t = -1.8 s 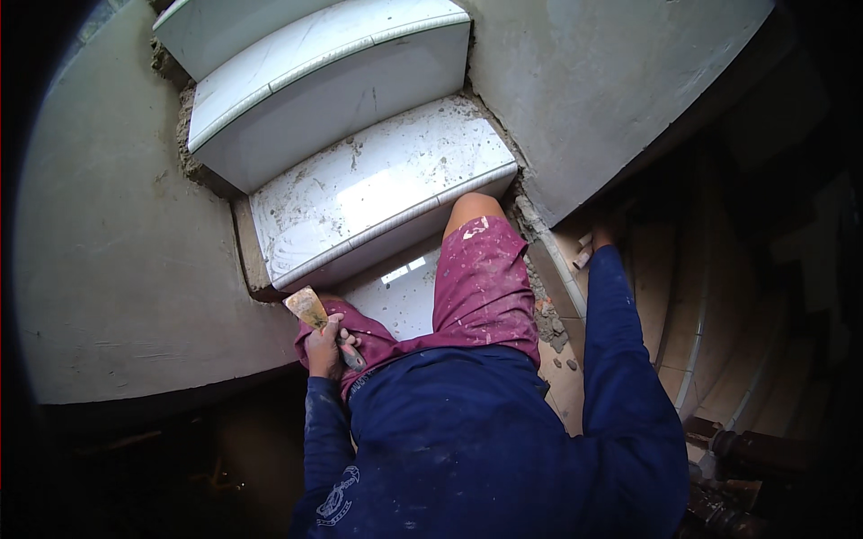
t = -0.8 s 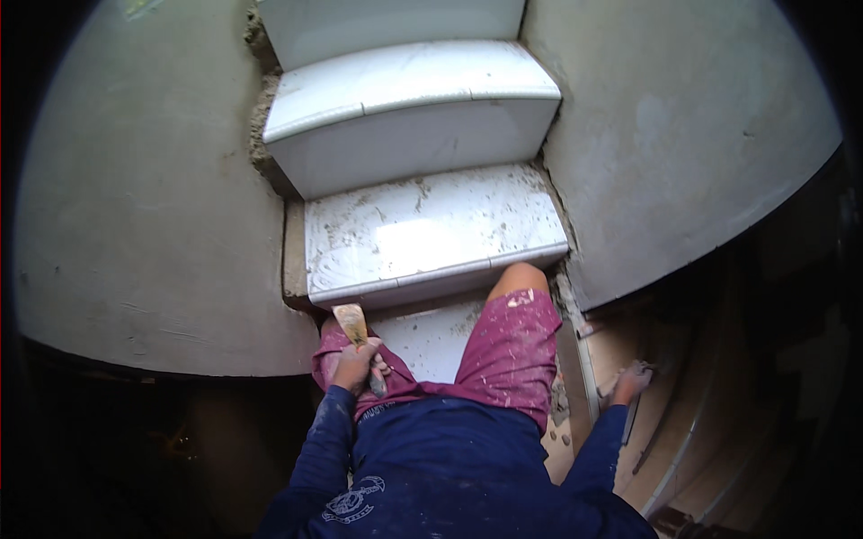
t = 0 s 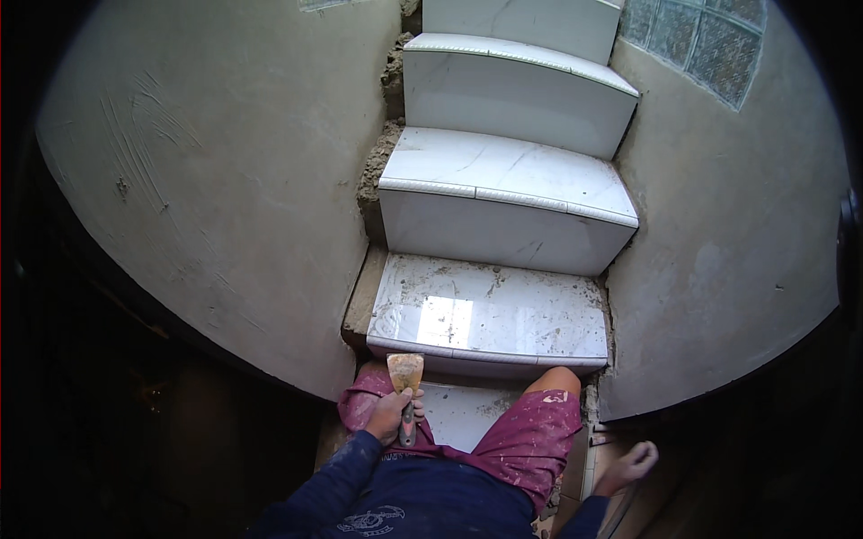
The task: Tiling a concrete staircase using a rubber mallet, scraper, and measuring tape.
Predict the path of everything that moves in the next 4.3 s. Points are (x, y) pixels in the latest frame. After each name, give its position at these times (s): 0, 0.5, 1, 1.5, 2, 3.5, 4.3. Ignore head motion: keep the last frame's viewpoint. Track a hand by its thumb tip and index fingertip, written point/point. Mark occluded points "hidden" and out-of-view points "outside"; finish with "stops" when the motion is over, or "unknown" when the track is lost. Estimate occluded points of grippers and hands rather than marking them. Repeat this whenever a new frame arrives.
rusty scraper with gray handle: (406, 391) (578, 415) (621, 464) (634, 456) (598, 469) (598, 469) (614, 458)
left hand: (411, 389)/(422, 391) (488, 394)/(488, 378) (395, 317)/(372, 296) (460, 328)/(445, 297) (505, 319)/(494, 296) (407, 306)/(388, 301) (359, 335)/(338, 311)
right hand: (641, 443)/(645, 441) (560, 437)/(569, 430) (616, 467)/(624, 465) (626, 460)/(636, 460) (572, 437)/(585, 423) (559, 439)/(579, 420) (602, 467)/(613, 465)

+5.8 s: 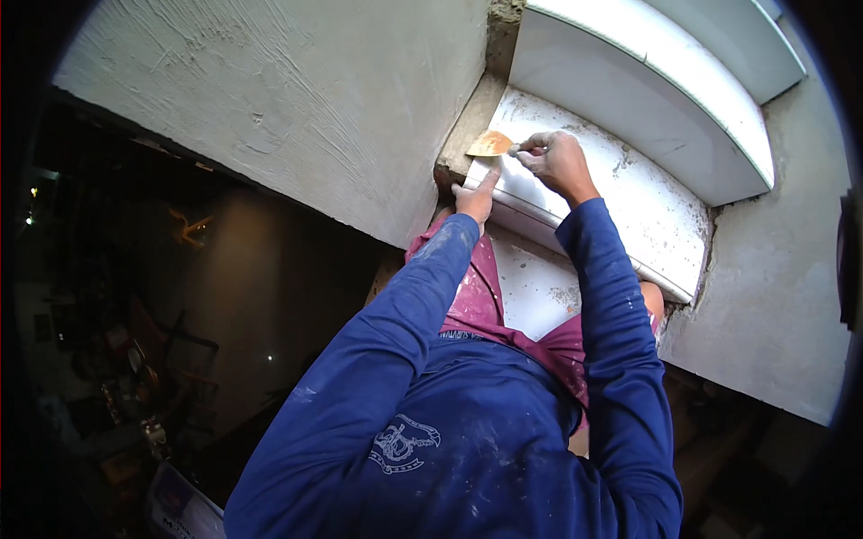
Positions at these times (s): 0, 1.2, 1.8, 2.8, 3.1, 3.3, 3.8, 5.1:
rusty scraper with gray handle: (510, 147) (553, 127) (532, 125) (530, 120) (507, 126) (504, 128) (509, 125) (491, 129)
left hand: (495, 169)/(453, 183) (491, 178)/(460, 185) (489, 175)/(481, 182) (489, 178)/(471, 184) (495, 178)/(468, 185) (498, 179)/(469, 189) (500, 180)/(482, 182) (505, 180)/(455, 196)
right hand: (521, 153)/(528, 150) (577, 136)/(553, 149) (547, 106)/(528, 123) (549, 101)/(531, 121) (536, 99)/(525, 122) (541, 101)/(528, 123) (548, 102)/(536, 121) (567, 98)/(556, 121)

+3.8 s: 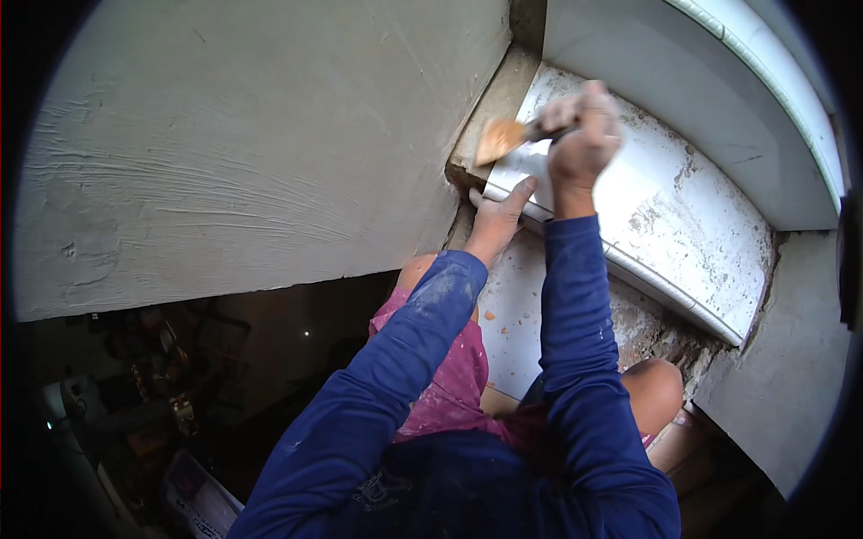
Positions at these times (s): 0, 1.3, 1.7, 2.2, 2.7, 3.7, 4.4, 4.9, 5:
rusty scraper with gray handle: (526, 132) (535, 131) (545, 145) (512, 149) (533, 141) (520, 141) (526, 145) (503, 123) (496, 120)
left hand: (533, 183)/(513, 180) (539, 183)/(481, 195) (535, 180)/(486, 191) (532, 182)/(502, 182) (528, 186)/(483, 193) (512, 191)/(512, 192) (544, 189)/(507, 188) (534, 188)/(482, 187) (536, 187)/(478, 189)
right hand: (596, 85)/(579, 112) (623, 80)/(607, 112) (622, 106)/(604, 131) (598, 112)/(580, 136) (582, 115)/(563, 137) (567, 90)/(550, 113) (612, 105)/(597, 128) (538, 75)/(535, 98) (512, 81)/(520, 100)

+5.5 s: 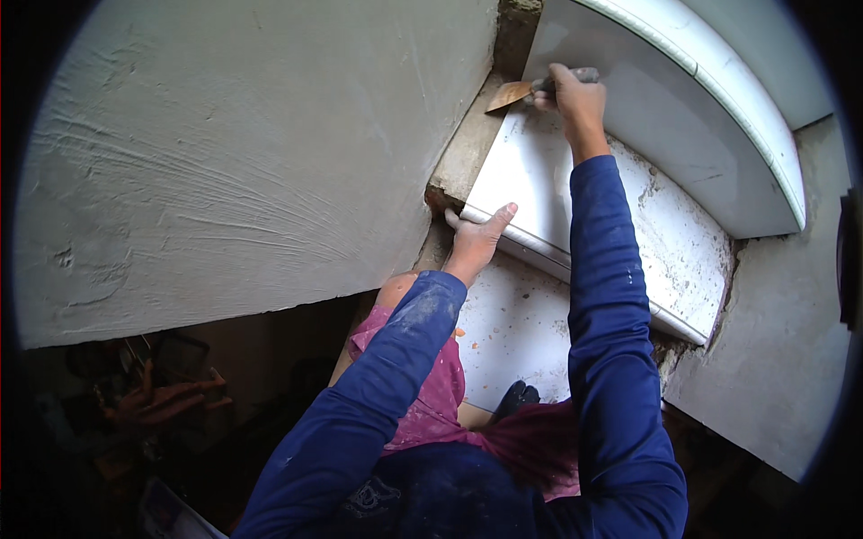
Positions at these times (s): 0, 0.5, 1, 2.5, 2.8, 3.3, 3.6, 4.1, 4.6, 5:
rusty scraper with gray handle: (534, 88) (525, 89) (539, 81) (626, 197) (628, 196) (624, 194) (628, 194) (624, 187) (613, 166) (504, 165)
left hand: (510, 210)/(454, 213) (505, 209)/(451, 210) (499, 207)/(476, 201) (520, 106)/(501, 93) (514, 115)/(498, 99) (510, 152)/(481, 113) (484, 233)/(461, 208) (484, 201)/(461, 167) (435, 184)/(435, 186) (418, 189)/(432, 188)
right hand: (550, 63)/(550, 74) (545, 69)/(544, 82) (548, 63)/(543, 78) (652, 205)/(639, 206) (652, 202)/(638, 203) (652, 201)/(639, 202) (657, 202)/(642, 202) (658, 195)/(644, 196) (648, 159)/(635, 163) (525, 159)/(513, 169)

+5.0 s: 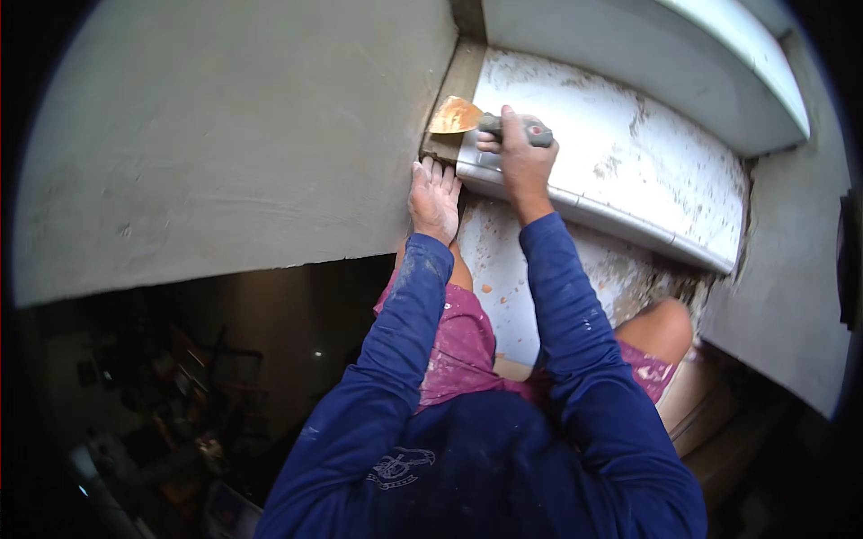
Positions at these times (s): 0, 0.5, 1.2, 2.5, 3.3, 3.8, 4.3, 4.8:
rusty scraper with gray handle: (481, 121) (492, 150) (467, 144) (685, 309) (703, 414) (677, 396) (692, 400) (692, 400)
left hand: (414, 162)/(430, 158) (407, 160)/(429, 158) (407, 160)/(428, 157) (522, 141)/(490, 108) unknown
right hand: (499, 111)/(491, 123) (493, 132)/(489, 131) (481, 134)/(478, 135) (647, 322)/(659, 311) (682, 400)/(699, 398) (664, 381)/(679, 381) (631, 330)/(673, 325) (645, 339)/(693, 322)

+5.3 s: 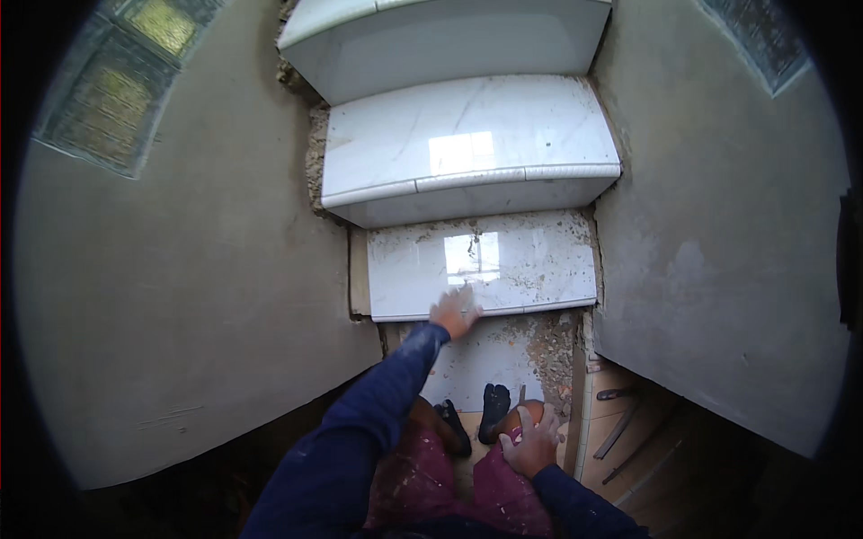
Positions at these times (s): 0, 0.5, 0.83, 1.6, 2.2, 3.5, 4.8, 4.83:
left hand: (475, 314)/(462, 293) (369, 508)/(388, 516) (353, 449)/(384, 462) (416, 395)/(429, 405) (287, 128)/(248, 128) outside unknown
right hand: (507, 437)/(525, 408) (505, 458)/(514, 438) (535, 433)/(540, 423) (506, 211)/(523, 168) (501, 239)/(507, 244) unknown

